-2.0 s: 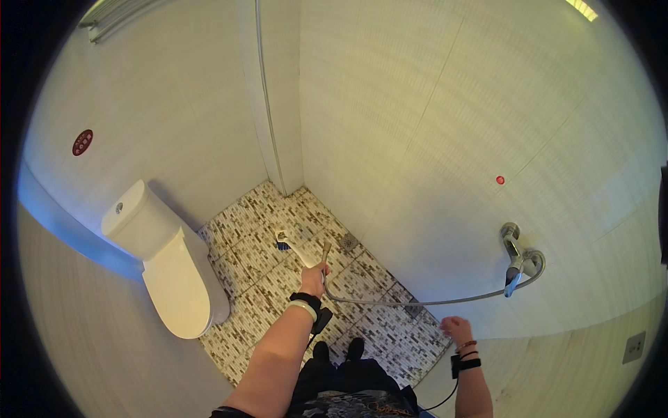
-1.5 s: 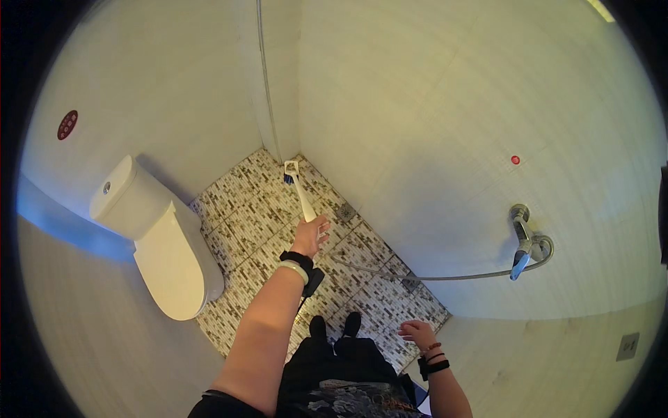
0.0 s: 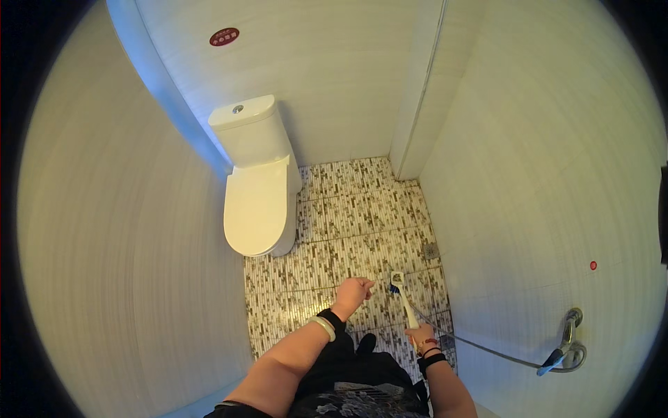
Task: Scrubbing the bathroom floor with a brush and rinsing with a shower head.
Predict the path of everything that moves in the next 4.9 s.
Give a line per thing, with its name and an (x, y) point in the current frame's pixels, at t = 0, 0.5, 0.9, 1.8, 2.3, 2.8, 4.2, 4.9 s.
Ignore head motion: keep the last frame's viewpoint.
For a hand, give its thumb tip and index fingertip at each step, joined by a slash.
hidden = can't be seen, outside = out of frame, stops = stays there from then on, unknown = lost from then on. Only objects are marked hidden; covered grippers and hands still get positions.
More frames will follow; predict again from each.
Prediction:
white long-handled brush with blue bristles: (405, 301) (377, 272) (342, 234) (333, 191) (325, 192) (322, 187) (334, 199) (346, 184)
left hand: (378, 285)/(376, 288) (357, 255)/(354, 241) (317, 224)/(315, 219) (290, 189)/(290, 186) (299, 188)/(297, 187) stops
right hand: (409, 331)/(413, 332) (381, 300)/(386, 296) (342, 258)/(353, 254) (332, 206)/(339, 204) (324, 206)/(332, 203) (324, 207)/(331, 199) (339, 217)/(346, 211) (341, 205)/(349, 197)

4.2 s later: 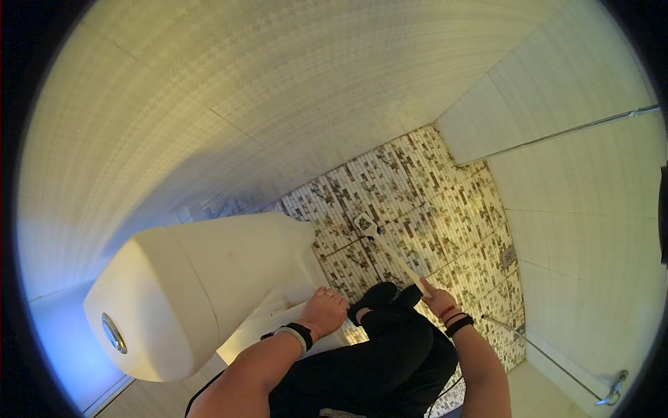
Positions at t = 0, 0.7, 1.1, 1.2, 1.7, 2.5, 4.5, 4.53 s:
white long-handled brush with blue bristles: (395, 256) (405, 221) (398, 220) (385, 223) (399, 254) (388, 244) (385, 221) (389, 226)
right hand: (424, 299)/(425, 278) (415, 271)/(420, 248) (399, 265)/(409, 244) (390, 272)/(398, 249) (429, 304)/(431, 280) (423, 288)/(426, 266) (409, 263)/(413, 241) (413, 267)/(416, 245)

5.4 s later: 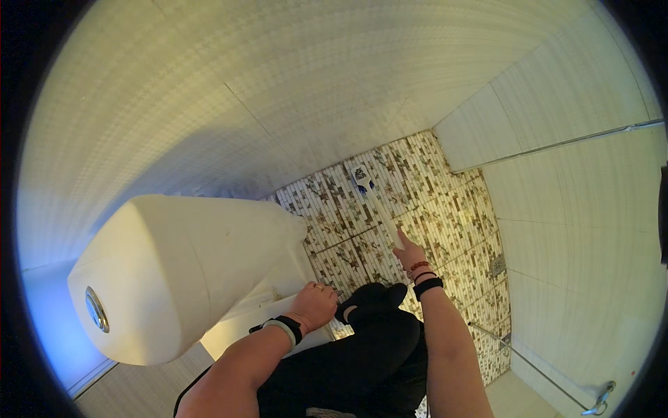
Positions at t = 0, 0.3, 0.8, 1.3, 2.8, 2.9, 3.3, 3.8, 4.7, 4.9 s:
white long-handled brush with blue bristles: (381, 210) (402, 237) (396, 222) (406, 231) (415, 203) (414, 200) (423, 223) (422, 206) (429, 216) (421, 190)
right hand: (398, 252)/(404, 230) (425, 286)/(431, 265) (415, 267)/(421, 247) (426, 279)/(434, 258) (429, 252)/(434, 232) (428, 246)/(433, 227) (438, 272)/(445, 252) (435, 250)/(442, 231) (441, 262)/(448, 245) (430, 237)/(437, 218)

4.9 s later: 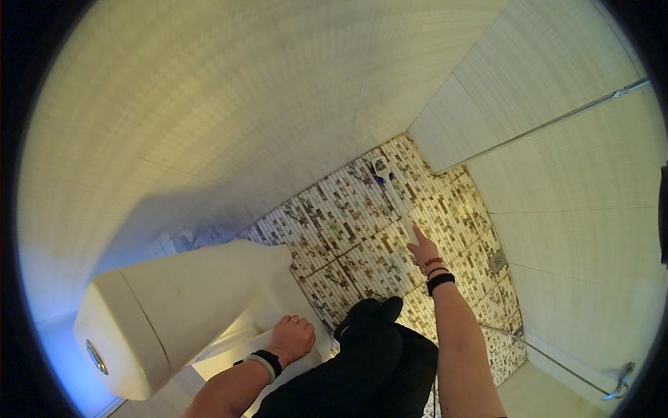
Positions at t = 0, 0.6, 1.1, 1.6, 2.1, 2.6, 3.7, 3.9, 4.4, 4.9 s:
white long-handled brush with blue bristles: (399, 201) (425, 224) (430, 223) (424, 190) (443, 233) (429, 188) (466, 197) (460, 194) (438, 214) (457, 200)
right hand: (414, 248)/(420, 227) (440, 268)/(447, 250) (446, 274)/(452, 256) (436, 235)/(441, 218) (455, 282)/(462, 266) (439, 230)/(446, 213) (462, 221)/(470, 217) (455, 221)/(459, 217) (434, 248)/(441, 241) (452, 230)/(460, 225)

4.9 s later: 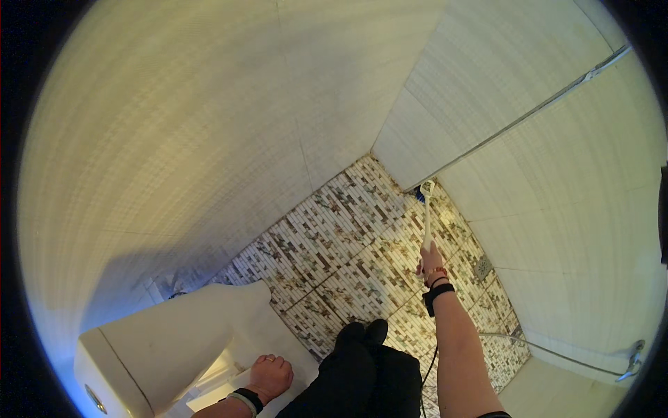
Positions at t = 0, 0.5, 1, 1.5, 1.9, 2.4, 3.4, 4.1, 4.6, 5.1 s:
white long-handled brush with blue bristles: (428, 217) (380, 236) (383, 199) (387, 230) (352, 241) (367, 213) (339, 232) (320, 247) (353, 218) (326, 246)
right hand: (426, 249)/(434, 241) (396, 281)/(403, 263) (400, 238)/(408, 222) (402, 274)/(410, 259) (365, 286)/(376, 263) (397, 249)/(400, 235) (373, 270)/(375, 257) (347, 292)/(350, 272) (385, 253)/(389, 240) (350, 292)/(354, 269)

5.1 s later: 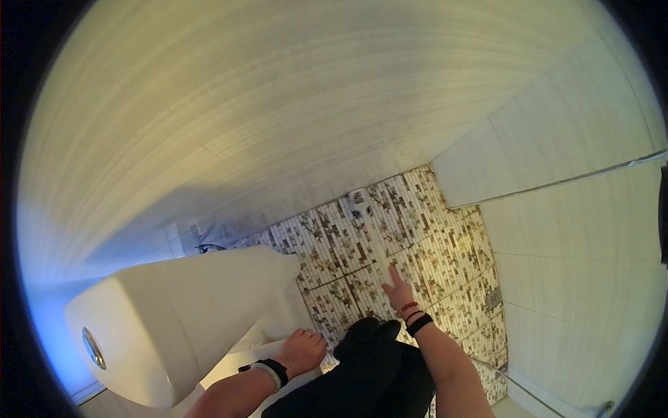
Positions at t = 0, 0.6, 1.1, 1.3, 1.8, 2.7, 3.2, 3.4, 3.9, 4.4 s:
white long-handled brush with blue bristles: (376, 237) (394, 231) (327, 260) (313, 261) (377, 239) (332, 270) (345, 304) (344, 306) (358, 331) (382, 306)
right hand: (386, 286)/(395, 265) (413, 277)/(419, 258) (358, 299)/(358, 278) (344, 293)/(342, 272) (407, 284)/(409, 262) (369, 306)/(367, 285) (386, 337)/(383, 319) (384, 340)/(382, 322) (394, 360)/(390, 344) (413, 339)/(414, 326)

